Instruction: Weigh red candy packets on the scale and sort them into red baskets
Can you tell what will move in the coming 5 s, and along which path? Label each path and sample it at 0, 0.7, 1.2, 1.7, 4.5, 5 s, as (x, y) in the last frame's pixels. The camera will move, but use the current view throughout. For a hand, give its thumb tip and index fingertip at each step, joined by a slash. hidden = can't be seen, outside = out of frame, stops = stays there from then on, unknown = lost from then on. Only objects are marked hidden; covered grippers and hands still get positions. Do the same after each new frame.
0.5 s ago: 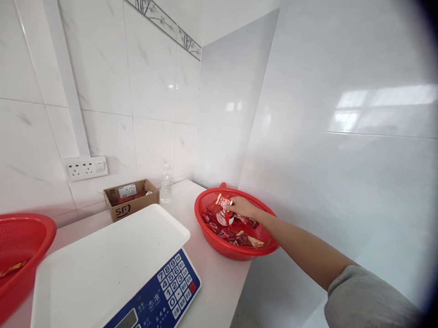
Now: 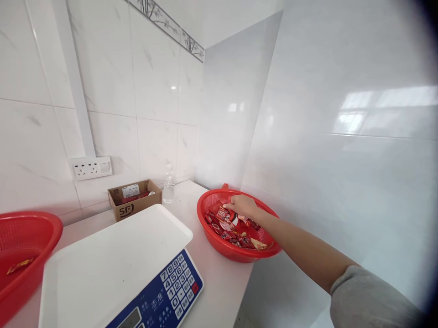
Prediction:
large red candy packet with bride picture: (227, 216) (131, 254) stops
dark red candy packet with white emblem: hidden (161, 223) hidden hidden (158, 239) (158, 239)
right hand: (223, 205)/(235, 209) (147, 216)/(154, 221) (125, 242)/(127, 225) (98, 276)/(109, 237) unknown

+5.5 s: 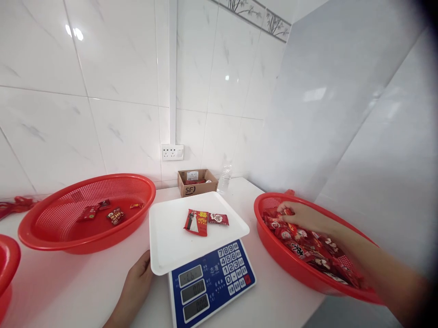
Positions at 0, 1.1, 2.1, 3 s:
dark red candy packet with white emblem: (219, 219) (219, 219) (216, 218) (210, 210)
small red and yellow candy packet: (287, 211) (212, 225) (214, 229) (214, 229)
right hand: (280, 216)/(279, 215) (210, 213)/(207, 206) (220, 225)/(211, 223) (212, 216)/(206, 208)

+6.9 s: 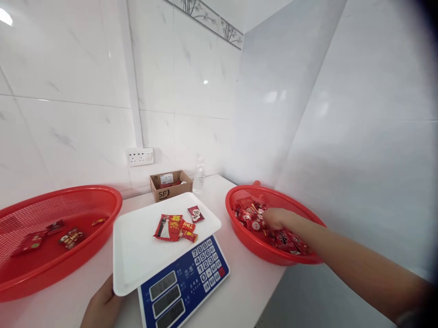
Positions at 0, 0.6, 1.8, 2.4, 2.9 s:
small orange-red candy packet: hidden hidden hidden (255, 202) (253, 186)
small dark red and black candy packet: hidden hidden hidden (244, 213) (253, 195)
left hand: (125, 282)/(130, 272) (125, 280)/(130, 273) (130, 280)/(137, 268) (133, 277)/(135, 260) (74, 294)/(62, 301)

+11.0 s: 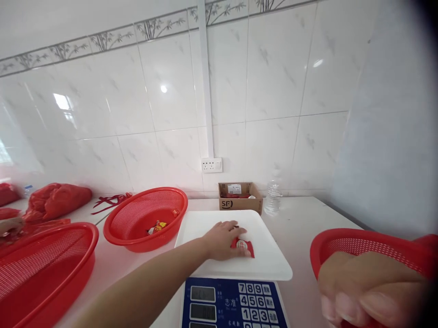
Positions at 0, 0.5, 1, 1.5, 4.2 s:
red candy packet with round white logo: (243, 247) (227, 219) hidden hidden hidden
left hand: (249, 253)/(244, 229) (228, 225)/(222, 219) (170, 199)/(165, 196) (214, 244)/(212, 224) unknown

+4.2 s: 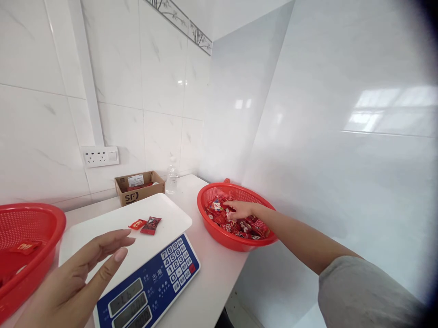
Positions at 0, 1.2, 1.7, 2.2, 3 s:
red candy packet with white lettering: hidden hidden hidden (232, 211) (130, 232)
right hand: (228, 221)/(222, 206) (230, 241)/(220, 218) (232, 238)/(221, 217) (240, 209)/(225, 202) (146, 226)/(123, 225)

